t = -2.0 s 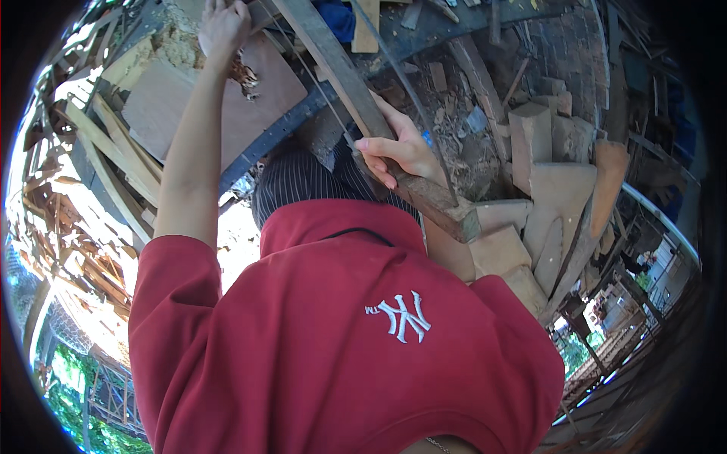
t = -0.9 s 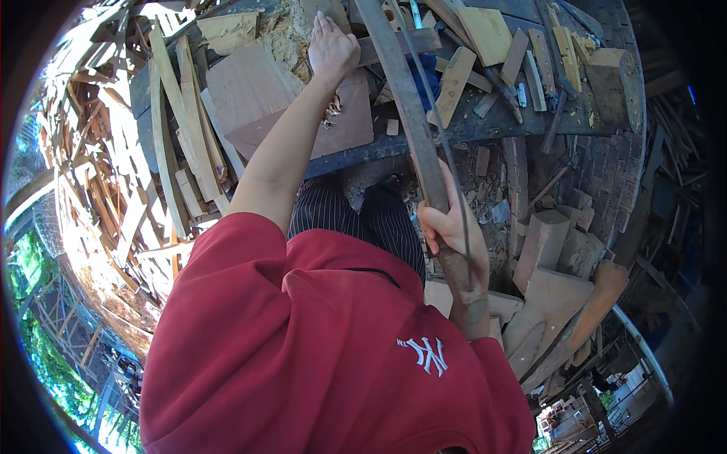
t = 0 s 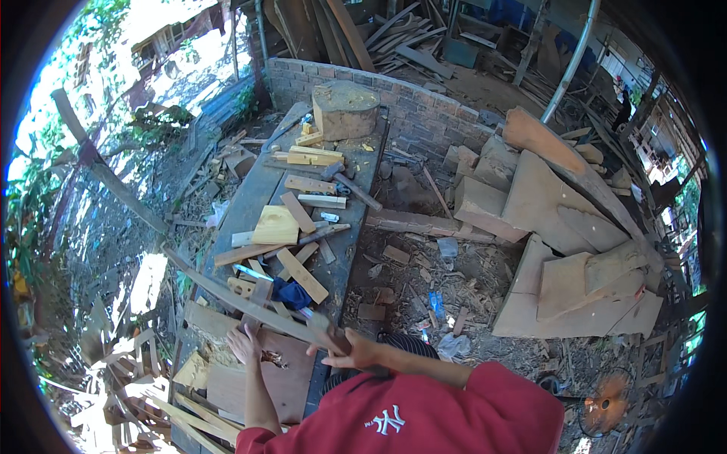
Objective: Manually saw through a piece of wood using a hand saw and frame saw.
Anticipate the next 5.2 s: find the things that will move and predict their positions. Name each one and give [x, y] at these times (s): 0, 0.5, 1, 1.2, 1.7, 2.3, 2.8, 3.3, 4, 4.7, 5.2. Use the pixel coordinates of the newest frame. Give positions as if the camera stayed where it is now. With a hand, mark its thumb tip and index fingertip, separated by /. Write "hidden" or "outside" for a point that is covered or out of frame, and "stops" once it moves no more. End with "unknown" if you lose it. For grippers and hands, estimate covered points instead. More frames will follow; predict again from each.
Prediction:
wooden frame saw: [187, 270] [228, 313] [284, 329] [299, 309] [297, 315] [284, 308] [270, 313] [258, 306] [228, 274] [220, 296] [227, 290]
dark brown wood piece with pale edge: [259, 304] [249, 306] [249, 305] [249, 314] [242, 319] [238, 317] [233, 311] [246, 311] [247, 314] [224, 318] [223, 315]
left hand: [251, 327]/[236, 327] [238, 335]/[228, 337] [238, 327]/[235, 330] [240, 326]/[236, 329] [233, 330]/[229, 332] [232, 326]/[228, 331] [230, 324]/[226, 330] [237, 326]/[232, 330] [252, 326]/[234, 329] [227, 332]/[220, 336] [225, 328]/[223, 339]
right hand: [331, 374]/[309, 341] [326, 376]/[322, 361] [388, 375]/[390, 378] [410, 366]/[406, 362] [396, 365]/[397, 361] [385, 363]/[383, 361] [341, 336]/[342, 337] [325, 331]/[332, 336] [279, 295]/[290, 301] [287, 319]/[287, 320] [287, 316]/[284, 315]

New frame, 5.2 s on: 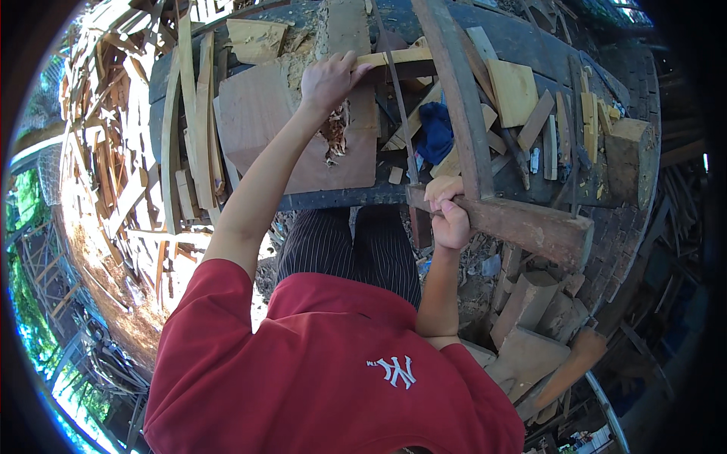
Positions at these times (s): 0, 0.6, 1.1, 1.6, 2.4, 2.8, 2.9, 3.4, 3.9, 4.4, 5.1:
wooden frame saw: [457, 79] [454, 89] [447, 90] [441, 103] [471, 108] [465, 120] [465, 118] [448, 135] [425, 128] [420, 131] [437, 78]
dark brown wood piece with pale edge: [389, 58] [386, 59] [387, 74] [382, 53] [385, 66] [386, 63] [389, 64] [391, 66] [391, 69] [388, 63] [397, 82]
left hand: [367, 67]/[346, 67] [372, 67]/[347, 66] [377, 83]/[351, 74] [371, 64]/[346, 67] [346, 49]/[334, 44] [355, 68]/[353, 50] [353, 66]/[350, 49] [357, 63]/[356, 50] [355, 64]/[354, 53] [359, 62]/[355, 50] [362, 72]/[362, 58]
right hand: [441, 206]/[441, 198] [444, 228]/[447, 218] [432, 223]/[432, 216] [429, 235]/[427, 234] [456, 251]/[458, 243] [450, 252]/[451, 242] [448, 253]/[449, 244] [411, 268]/[415, 261] [392, 277]/[391, 275] [401, 265]/[401, 261] [381, 187]/[381, 182]

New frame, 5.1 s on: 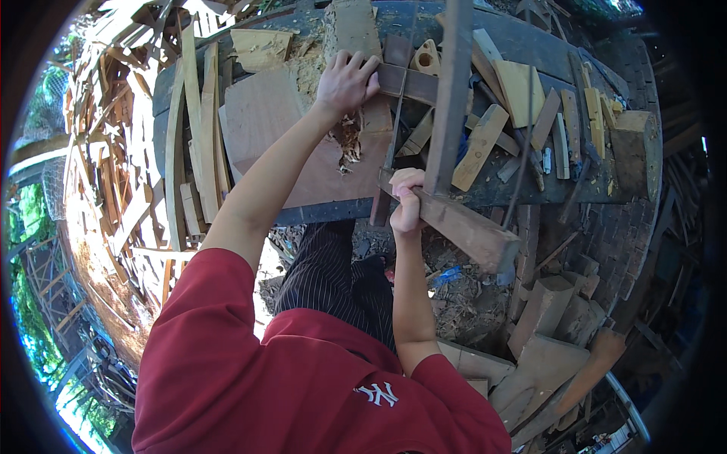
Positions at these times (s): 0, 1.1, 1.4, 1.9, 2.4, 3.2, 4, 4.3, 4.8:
wooden frame saw: [453, 74] [403, 83] [405, 109] [370, 105] [378, 98] [381, 108] [434, 65] [445, 48] [436, 96]
dark brown wood piece with pale edge: [409, 84] [417, 81] [416, 81] [388, 75] [383, 61] [397, 80] [386, 50] [381, 47] [397, 57]
left hand: [373, 74]/[372, 61] [363, 56]/[339, 37] [358, 55]/[336, 39] [352, 54]/[341, 43] [355, 48]/[345, 32] [360, 58]/[344, 49] [344, 64]/[335, 46] [351, 49]/[343, 32] [348, 45]/[335, 29]
right hand: [402, 190]/[402, 185] [382, 187]/[396, 189] [379, 232]/[389, 228] [361, 274]/[374, 269] [382, 257]/[399, 250] [360, 273]/[377, 264] [409, 180]/[415, 183] [419, 160]/[422, 163] [415, 268]/[428, 264]

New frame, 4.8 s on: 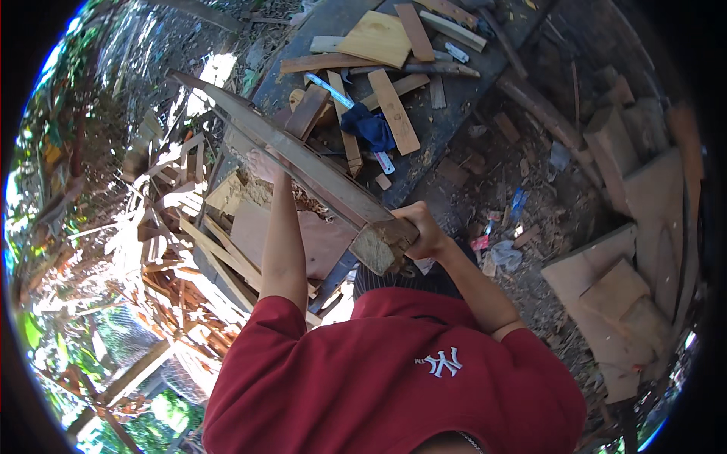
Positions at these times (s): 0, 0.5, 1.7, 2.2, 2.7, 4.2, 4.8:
wooden frame saw: [290, 153] [257, 104] [307, 109] [344, 137] [306, 114] [344, 155] [314, 174]
dark brown wood piece with pale edge: [301, 120] [310, 130] [316, 123] [316, 124] [317, 124] [303, 124] [313, 121]
left hand: [269, 148]/[254, 146] [280, 140]/[259, 146] [284, 136]/[263, 141] [280, 139]/[259, 144] [283, 136]/[263, 140] [305, 147]/[283, 140] [288, 147]/[279, 153]
right hand: [389, 244]/[396, 234] [319, 153]/[325, 155] [356, 162]/[355, 158] [419, 247]/[419, 244] [347, 171]/[343, 165] [407, 234]/[420, 231] [401, 272]/[411, 258]

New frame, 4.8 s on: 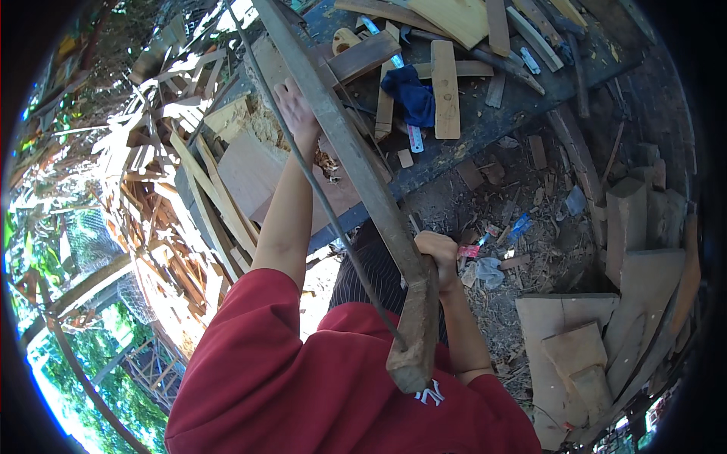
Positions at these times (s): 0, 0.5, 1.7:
wooden frame saw: [335, 125] [327, 130] [284, 44]
left hand: [310, 85]/[298, 89] [308, 79]/[294, 81] [326, 78]/[299, 72]
right hand: [403, 272]/[417, 259] [408, 262]/[422, 241] [398, 211]/[404, 207]

